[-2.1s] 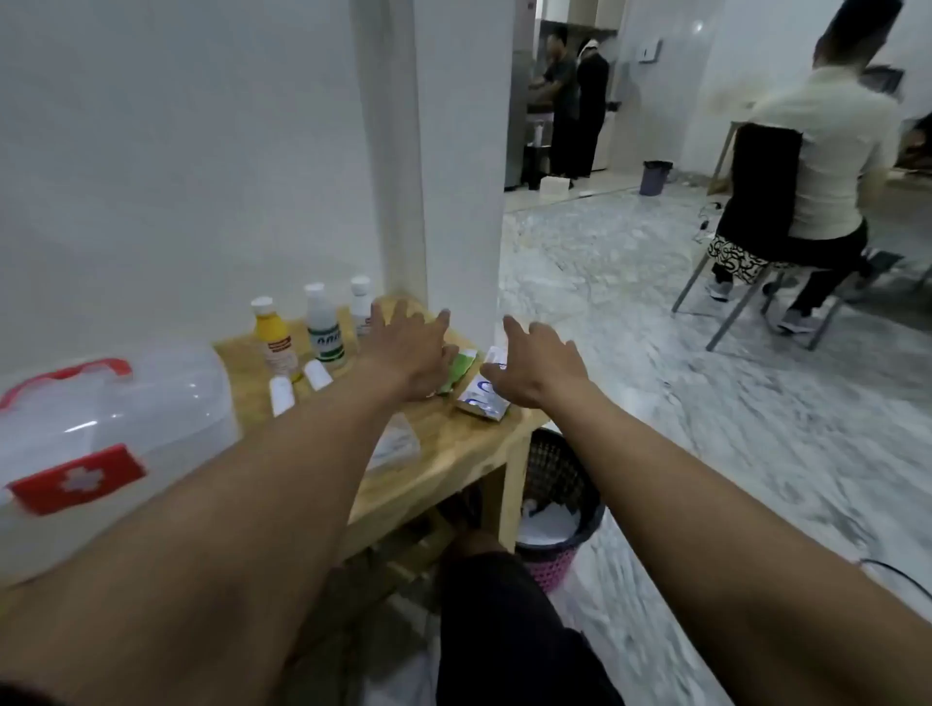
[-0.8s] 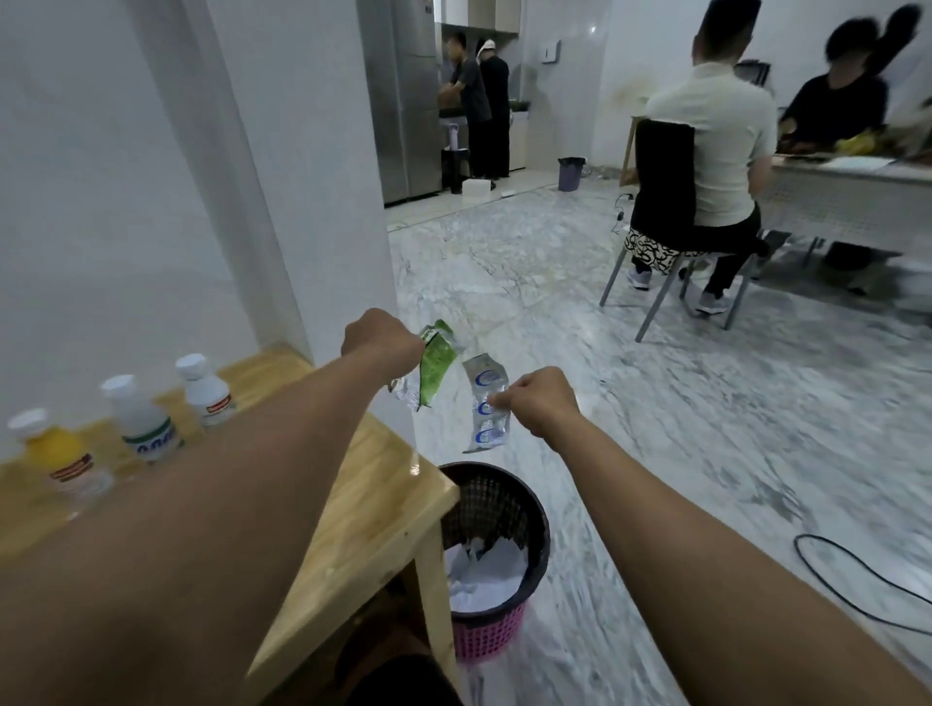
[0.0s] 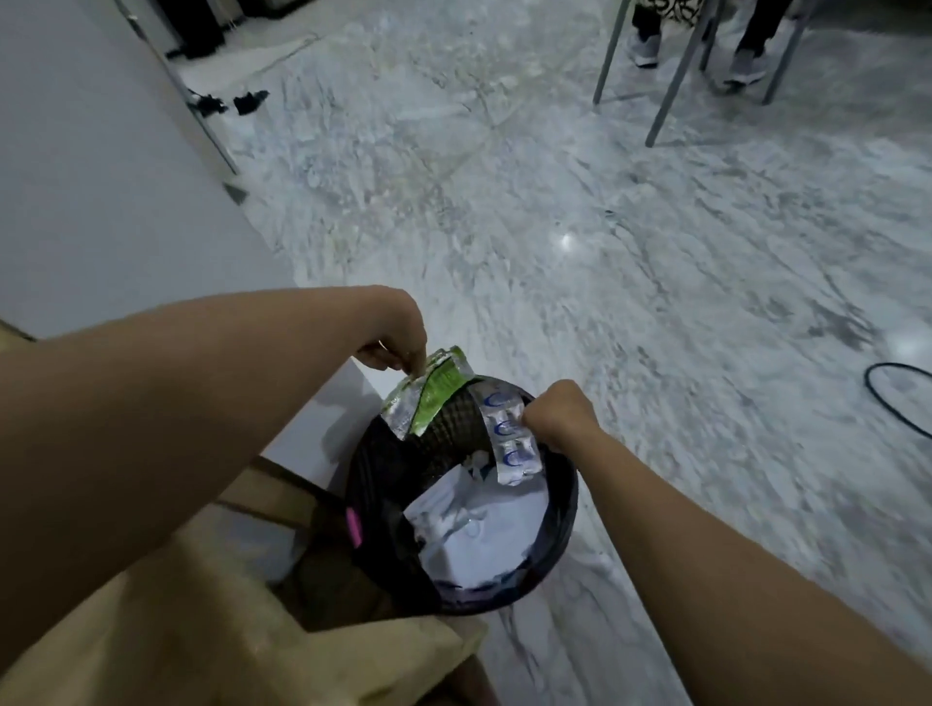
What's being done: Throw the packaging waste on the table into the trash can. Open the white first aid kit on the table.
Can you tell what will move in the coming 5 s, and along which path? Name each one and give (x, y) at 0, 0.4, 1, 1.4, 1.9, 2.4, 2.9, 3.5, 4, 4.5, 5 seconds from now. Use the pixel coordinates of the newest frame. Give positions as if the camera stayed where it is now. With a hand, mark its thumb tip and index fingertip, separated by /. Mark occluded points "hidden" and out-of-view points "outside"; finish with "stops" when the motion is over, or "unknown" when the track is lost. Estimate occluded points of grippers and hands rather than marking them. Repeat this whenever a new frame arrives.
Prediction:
green foil wrapper: (428, 392) (430, 420) (431, 578) hidden hidden hidden hidden hidden hidden hidden hidden
silver and blue foil wrapper: (508, 432) (500, 458) (501, 508) (501, 508) hidden hidden hidden hidden hidden hidden hidden
left hand: (414, 372)/(407, 368) (424, 403)/(419, 398) (352, 279)/(332, 248) unknown
right hand: (538, 419)/(550, 411) (521, 442)/(531, 436) (480, 299)/(487, 286) outside/(9, 139) unknown

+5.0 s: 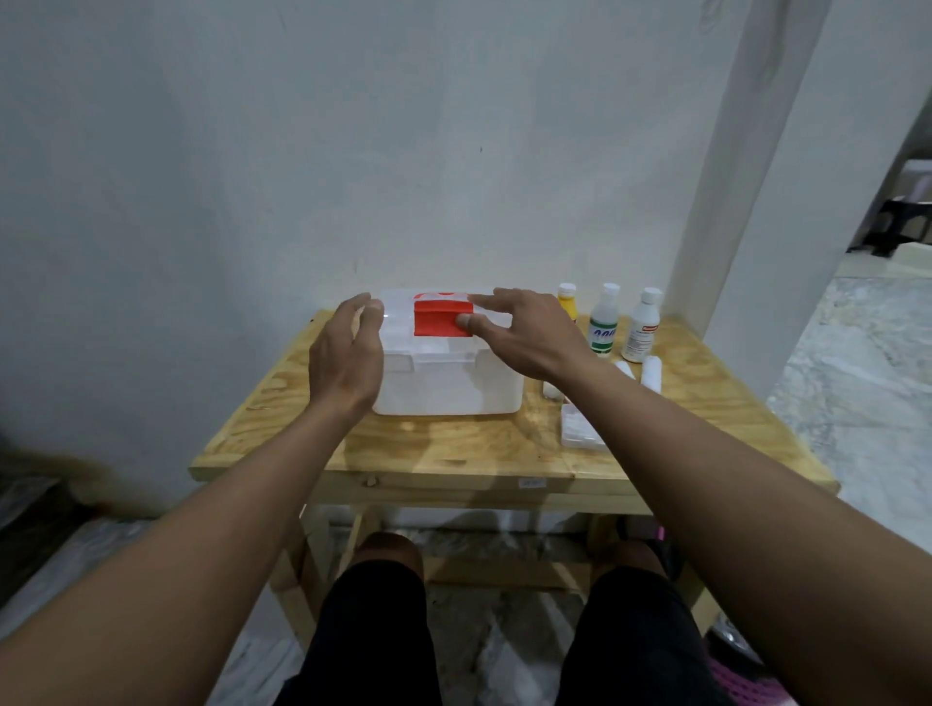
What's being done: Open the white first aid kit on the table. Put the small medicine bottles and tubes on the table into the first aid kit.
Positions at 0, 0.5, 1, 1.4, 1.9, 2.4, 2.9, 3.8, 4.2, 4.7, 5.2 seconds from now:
white first aid kit with clear lid: (443, 354) (443, 352) (440, 344) (439, 357) (435, 372) stops
flat clear plastic packet: (581, 428) (581, 428) (581, 428) (581, 428) (581, 428) (581, 428) (581, 428) (581, 422) (587, 430) (601, 387) (515, 327)
left hand: (372, 303)/(369, 296) (353, 305)/(379, 272) (363, 250)/(377, 263) (378, 278)/(386, 281) (383, 303)/(385, 314) (385, 305)/(379, 317) (384, 299)/(376, 302) (478, 371)/(457, 328) (476, 371)/(456, 329) (457, 340)/(436, 300) (409, 313)/(401, 290)
right hand: (461, 312)/(472, 293) (464, 250)/(468, 268) (482, 186)/(504, 205) (507, 315)/(524, 265) (513, 329)/(510, 324) (507, 327)/(507, 317) (495, 314)/(510, 300) (600, 443)/(597, 437) (615, 464)/(600, 422) (596, 418)/(605, 357) (469, 322)/(508, 301)

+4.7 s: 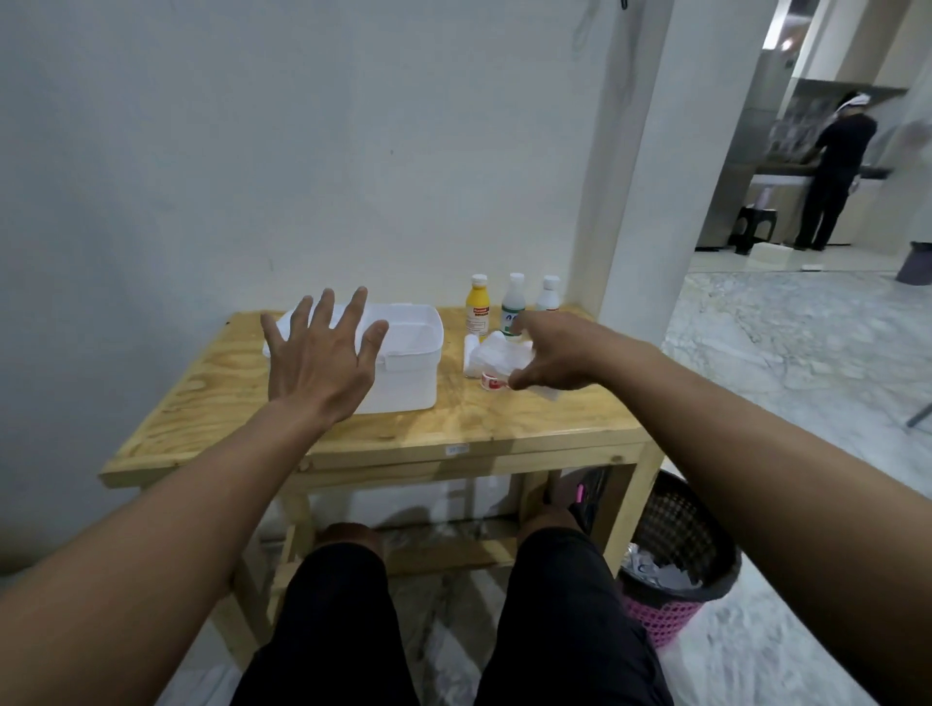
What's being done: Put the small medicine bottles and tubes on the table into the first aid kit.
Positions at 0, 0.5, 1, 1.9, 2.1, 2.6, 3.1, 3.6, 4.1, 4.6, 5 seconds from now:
flat clear plastic packet: (513, 362) (423, 304) (385, 333) hidden hidden hidden hidden hidden hidden hidden hidden
red and white tape roll: (492, 380) (492, 380) (492, 380) (492, 380) (492, 380) (492, 380) (492, 380) (492, 380) (504, 383) (509, 379) (450, 305)
red and white tape roll: (516, 375) (516, 375) (516, 375) (516, 375) (516, 375) (516, 375) (516, 375) (516, 375) (530, 383) (549, 372) (513, 315)
left hand: (379, 323)/(358, 289) (332, 302)/(322, 283) (326, 324)/(319, 295) (328, 326)/(323, 297) (328, 325)/(323, 298) (348, 305)/(338, 291) (494, 324)/(489, 300) (517, 390)/(510, 367) (510, 383)/(498, 380) (518, 379)/(508, 369) (455, 310)/(450, 316)
right hand: (506, 383)/(512, 333) (390, 306)/(425, 288) (361, 339)/(399, 322) (373, 366)/(385, 355) (372, 368)/(383, 360) (404, 303)/(403, 310) (524, 312)/(509, 301) (536, 367)/(520, 338) (527, 386)/(534, 380) (542, 382)/(548, 359) (501, 319)/(508, 312)

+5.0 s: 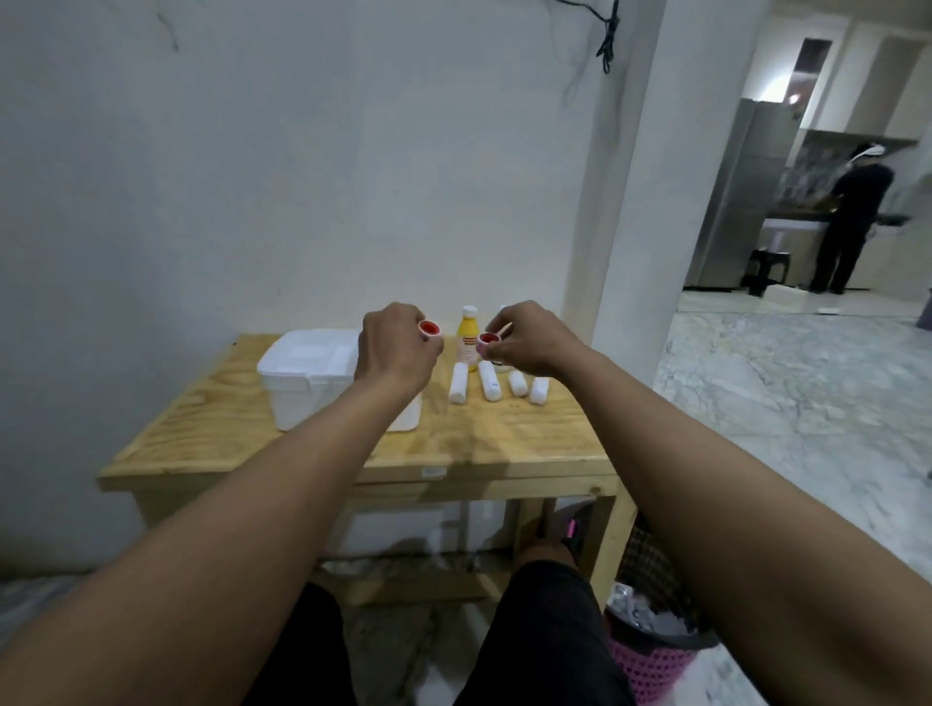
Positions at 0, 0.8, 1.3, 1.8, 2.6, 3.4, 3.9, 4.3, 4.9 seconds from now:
red and white tape roll: (430, 330) (280, 349) (287, 369) (284, 369) (281, 366) stops
red and white tape roll: (489, 342) (323, 339) (308, 355) (302, 358) stops
short white gauze roll: (517, 383) (517, 383) (517, 383) (517, 383) (517, 383) (517, 383) (517, 383) (522, 373) (531, 358)
white gauze roll: (539, 389) (539, 389) (539, 389) (539, 389) (539, 389) (539, 389) (539, 389) (536, 384) (567, 377)
left hand: (431, 335)/(426, 341) (290, 347)/(277, 339) (280, 361)/(267, 363) (267, 361)/(265, 365) (261, 359)/(269, 366) (429, 310)/(421, 293) (515, 359)/(512, 359) (521, 364)/(513, 369) (531, 352)/(517, 356)
right hand: (476, 345)/(485, 339) (306, 341)/(322, 333) (295, 358)/(307, 346) (299, 362)/(306, 349) (303, 348)/(314, 355) (481, 322)/(466, 310) (559, 366)/(541, 354) (529, 373)/(550, 377) (570, 376)/(578, 381)

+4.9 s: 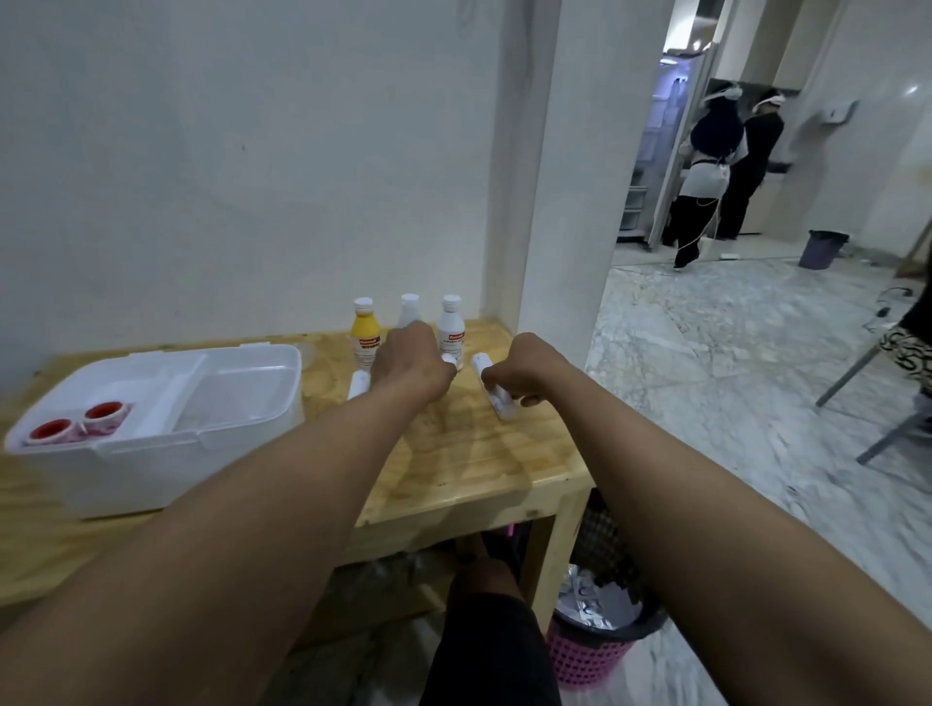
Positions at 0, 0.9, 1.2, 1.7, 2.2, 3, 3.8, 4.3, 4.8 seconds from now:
white gauze roll: (358, 384) (358, 384) (358, 384) (358, 384) (358, 384) (358, 384) (387, 373) (299, 291) (195, 308)
white gauze roll: (398, 391) (398, 391) (398, 391) (398, 391) (398, 391) (398, 391) (452, 386) (384, 330) (272, 326)
short white gauze roll: (449, 362) (110, 356) (92, 385) hidden hidden (112, 382) (112, 382) (112, 382) hidden
white gauze roll: (494, 386) (187, 353) (149, 398) (155, 402) (157, 401) (161, 398) (161, 398) hidden hidden
left hand: (448, 356)/(432, 361) (117, 352)/(101, 347) (95, 363)/(72, 361) (108, 368)/(69, 359) (211, 300)/(206, 297) (387, 415)/(378, 378) (373, 404)/(372, 381) (297, 292)/(277, 323) (175, 310)/(177, 318)
right hand: (497, 383)/(506, 392) (191, 347)/(214, 346) (144, 367)/(166, 360) (179, 361)/(184, 368) (307, 330)/(317, 331) (427, 378)/(404, 361) (446, 380)/(439, 384) (388, 335)/(386, 300) (266, 336)/(256, 278)

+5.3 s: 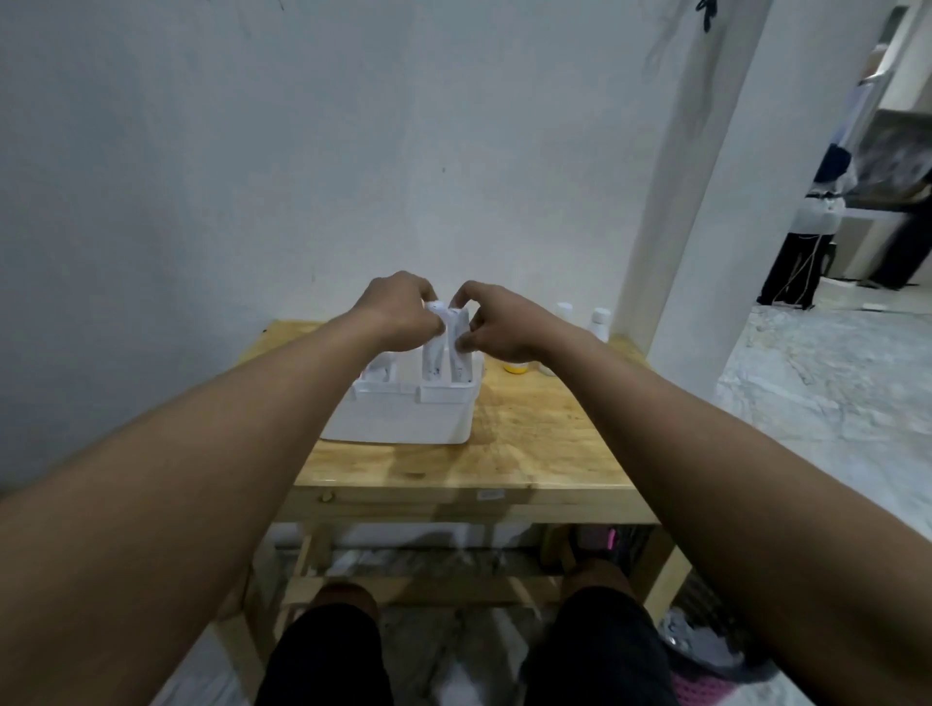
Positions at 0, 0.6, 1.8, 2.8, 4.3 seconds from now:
white gauze roll: (434, 341) (423, 367) (427, 371) (425, 373) (411, 374)
white gauze roll: (459, 344) (452, 365) (458, 371) stops
left hand: (437, 321)/(436, 306) (427, 361)/(433, 346) (429, 371)/(436, 359) (431, 373)/(437, 361) (420, 359)/(423, 355)
right hand: (459, 344)/(453, 314) (458, 372)/(444, 358) (456, 368)/(456, 370) (457, 366)/(453, 371) (465, 363)/(445, 369)

